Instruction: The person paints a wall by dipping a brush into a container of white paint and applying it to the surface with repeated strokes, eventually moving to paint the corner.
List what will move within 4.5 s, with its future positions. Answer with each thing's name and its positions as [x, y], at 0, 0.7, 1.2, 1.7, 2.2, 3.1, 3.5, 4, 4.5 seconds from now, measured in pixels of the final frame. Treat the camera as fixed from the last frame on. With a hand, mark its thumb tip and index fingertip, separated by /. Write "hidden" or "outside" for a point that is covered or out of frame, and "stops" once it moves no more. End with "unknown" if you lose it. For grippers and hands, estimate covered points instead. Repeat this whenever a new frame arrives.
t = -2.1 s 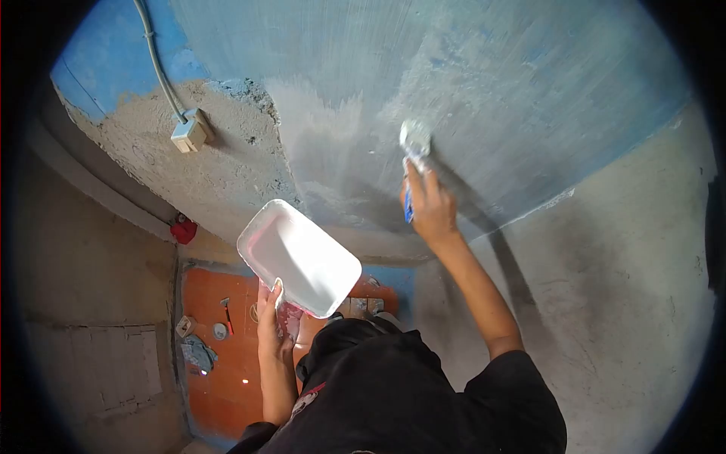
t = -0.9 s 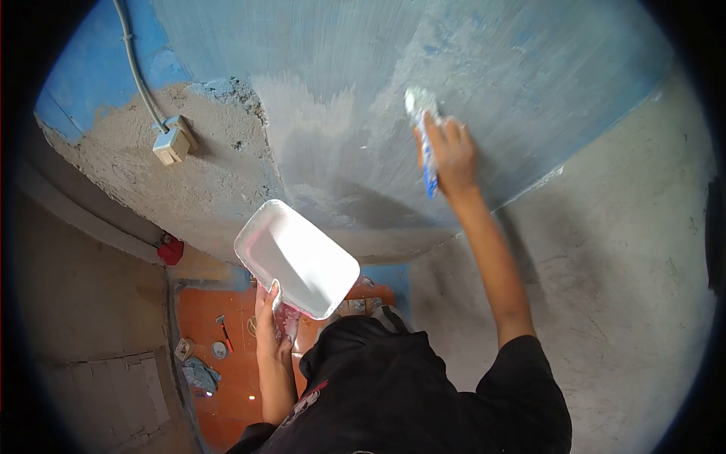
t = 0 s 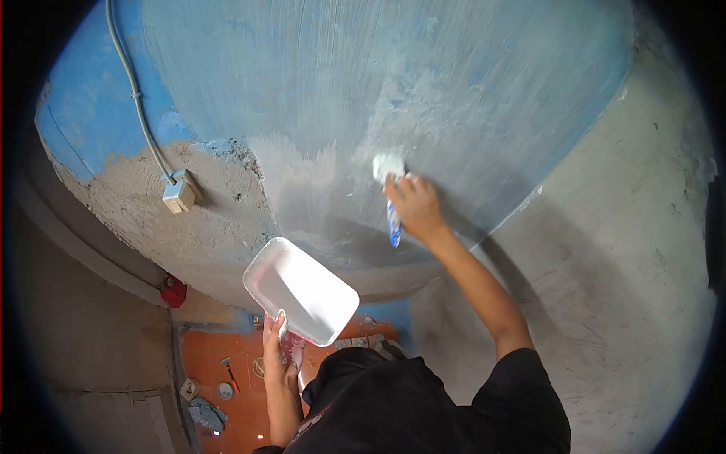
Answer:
white and pink rectangular paint container: [301, 292] [308, 289] [306, 297] [309, 296] [308, 298] [301, 308] [297, 303] [311, 293] [328, 294]
blue-handled paintbrush: [391, 194] [384, 191] [396, 148] [431, 111] [438, 133] [407, 165] [366, 264] [399, 261] [396, 287]
left hand: [279, 316]/[278, 298] [286, 314]/[284, 295] [285, 319]/[284, 303] [283, 320]/[286, 304] [283, 321]/[285, 304] [280, 329]/[279, 316] [275, 321]/[277, 313] [293, 309]/[292, 299] [317, 310]/[308, 296]
right hand: [391, 193]/[388, 177] [385, 189]/[381, 173] [395, 144]/[396, 126] [423, 102]/[432, 85] [429, 129]/[437, 107] [399, 166]/[403, 148] [368, 264]/[364, 253] [391, 256]/[392, 256] [384, 286]/[386, 288]

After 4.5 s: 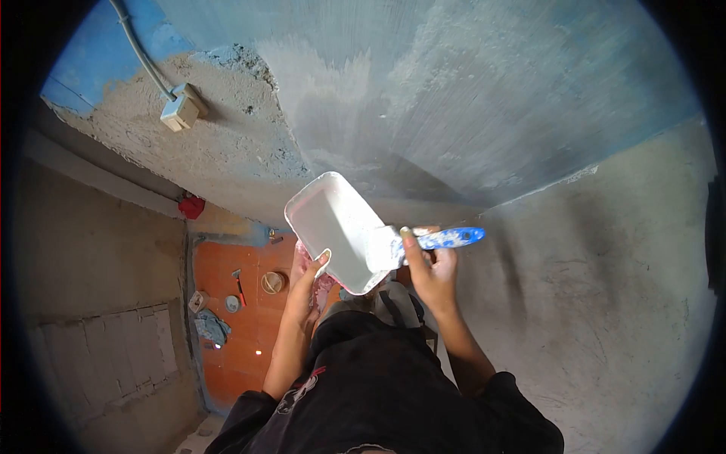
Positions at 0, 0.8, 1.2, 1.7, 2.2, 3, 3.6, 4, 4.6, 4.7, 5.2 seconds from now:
white and pink rectangular paint container: [338, 233] [376, 244] [399, 242] [429, 235] [437, 244] [437, 243] [426, 252] [403, 244] [360, 231] [355, 232] [329, 230]
blue-handled paintbrush: [420, 242] [431, 243] [470, 233] [502, 218] [502, 196] [495, 215] [492, 196] [462, 198] [453, 187] [439, 201] [359, 251]
left hand: [322, 252]/[315, 231] [368, 273]/[354, 248] [392, 269]/[368, 244] [419, 264]/[392, 234] [434, 271]/[402, 238] [429, 267]/[404, 240] [417, 279]/[392, 246] [387, 275]/[368, 237] [341, 259]/[326, 223] [336, 259]/[322, 221] [313, 251]/[306, 223]
right hand: [406, 238]/[408, 240] [419, 245]/[425, 239] [458, 235]/[466, 229] [492, 219]/[497, 214] [492, 198]/[497, 194] [499, 206]/[486, 206] [502, 188]/[491, 186] [472, 187]/[461, 186] [461, 181]/[451, 181] [437, 203]/[432, 196] [353, 258]/[356, 245]

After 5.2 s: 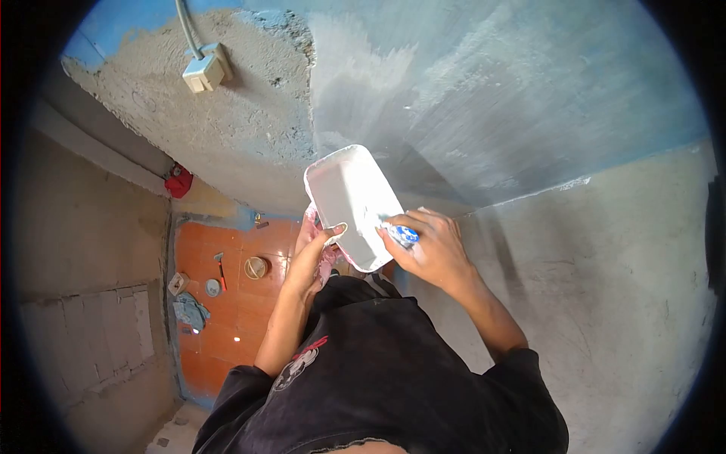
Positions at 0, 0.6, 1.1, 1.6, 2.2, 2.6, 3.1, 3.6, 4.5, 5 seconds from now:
white and pink rectangular paint container: [354, 208] [356, 211] [360, 216] [365, 223] [350, 213] [350, 215] [352, 209] [354, 205] [373, 213] [377, 213]
blue-handled paintbrush: [390, 229] [379, 225] [367, 218] [372, 203] [375, 229] [370, 225] [416, 175] [430, 162] [459, 172] [458, 178]
left hand: [340, 227]/[327, 200] [337, 228]/[331, 202] [336, 229]/[336, 208] [339, 231]/[339, 212] [325, 229]/[323, 206] [325, 229]/[323, 208] [327, 227]/[324, 204] [333, 223]/[319, 196] [352, 227]/[338, 200] [357, 228]/[342, 201]
right hand: [384, 235]/[387, 223] [369, 234]/[374, 223] [359, 227]/[366, 214] [366, 211]/[371, 201] [368, 237]/[370, 227] [364, 233]/[368, 224] [402, 176]/[409, 170] [426, 156]/[429, 158] [460, 164]/[456, 170] [465, 168]/[458, 176]

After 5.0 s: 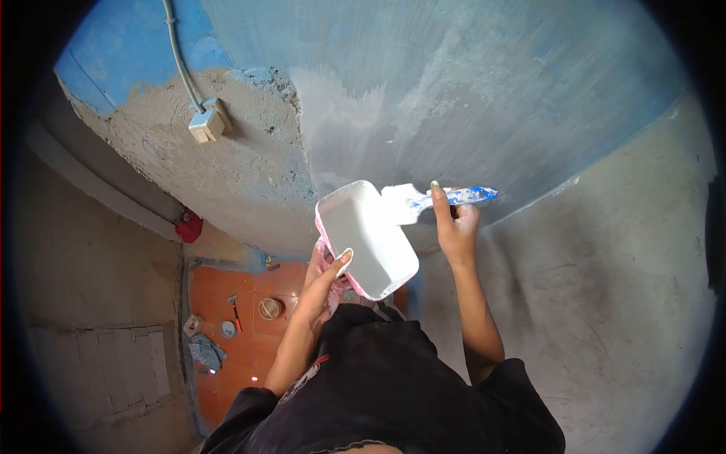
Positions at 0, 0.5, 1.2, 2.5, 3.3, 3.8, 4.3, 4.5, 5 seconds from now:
white and pink rectangular paint container: [366, 239] [366, 245] [383, 236] [363, 257] [347, 263] [341, 266] [330, 274] stops
blue-handled paintbrush: [436, 199] [439, 212] [447, 195] [412, 137] [398, 130] [400, 121] [363, 183] [391, 105] [360, 160]
left hand: [349, 254]/[336, 232] [346, 257]/[335, 236] [363, 252]/[350, 232] [354, 276]/[336, 258] [330, 284]/[321, 263] [329, 287]/[317, 266] [321, 297]/[308, 279] stops
right hand: [439, 189]/[436, 197] [425, 206]/[430, 207] [434, 198]/[431, 189] [405, 132]/[404, 112] [401, 125]/[394, 102] [395, 114]/[391, 92] [363, 179]/[355, 164] [382, 100]/[382, 73] [363, 155]/[356, 139]

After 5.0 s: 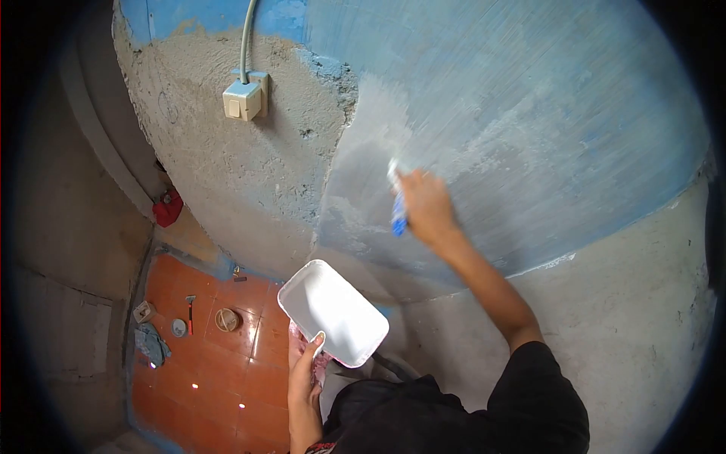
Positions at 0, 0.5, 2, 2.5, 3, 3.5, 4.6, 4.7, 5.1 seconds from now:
white and pink rectangular paint container: [334, 313] [333, 316] [333, 322] [333, 316] [330, 311] [322, 310] [323, 305] [324, 301] [333, 296]
blue-handled paintbrush: [398, 195] [372, 222] [380, 238] [379, 209] [420, 158] [418, 147] [401, 197] [444, 159] [401, 203]
left hand: [322, 337]/[304, 313] [323, 341]/[304, 316] [325, 347]/[304, 323] [323, 341]/[305, 317] [319, 338]/[300, 313] [313, 337]/[293, 311] [310, 331]/[292, 305] [311, 328]/[292, 301] [320, 323]/[300, 295]
right hand: [403, 190]/[401, 171] [375, 217]/[370, 198] [379, 235]/[379, 218] [378, 206]/[379, 187] [416, 148]/[424, 124] [411, 135]/[420, 108] [397, 193]/[397, 172] [436, 149]/[441, 123] [403, 200]/[397, 179]

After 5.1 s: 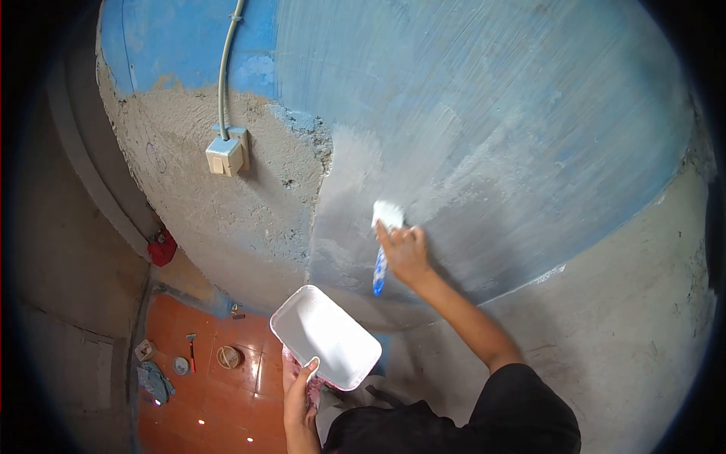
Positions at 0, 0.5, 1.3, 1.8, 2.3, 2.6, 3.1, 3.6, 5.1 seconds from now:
white and pink rectangular paint container: [326, 337] [338, 327] [334, 333] [347, 327] [344, 324] [344, 323] [348, 322] [351, 321] [316, 340]
blue-handled paintbrush: [383, 244] [551, 75] [545, 91] [466, 131] [581, 6] [497, 55] outside [470, 108] [358, 269]
left hand: [316, 364]/[295, 338] [325, 355]/[306, 326] [320, 359]/[303, 333] [330, 352]/[316, 325] [329, 347]/[304, 318] [326, 343]/[302, 316] [330, 347]/[311, 315] [334, 346]/[310, 312] [306, 366]/[289, 342]
right hand: [386, 240]/[378, 222] [524, 76]/[529, 52] [521, 78]/[537, 54] [474, 134]/[467, 97] outside [504, 54]/[493, 16] outside [471, 102]/[462, 78] [355, 265]/[354, 250]

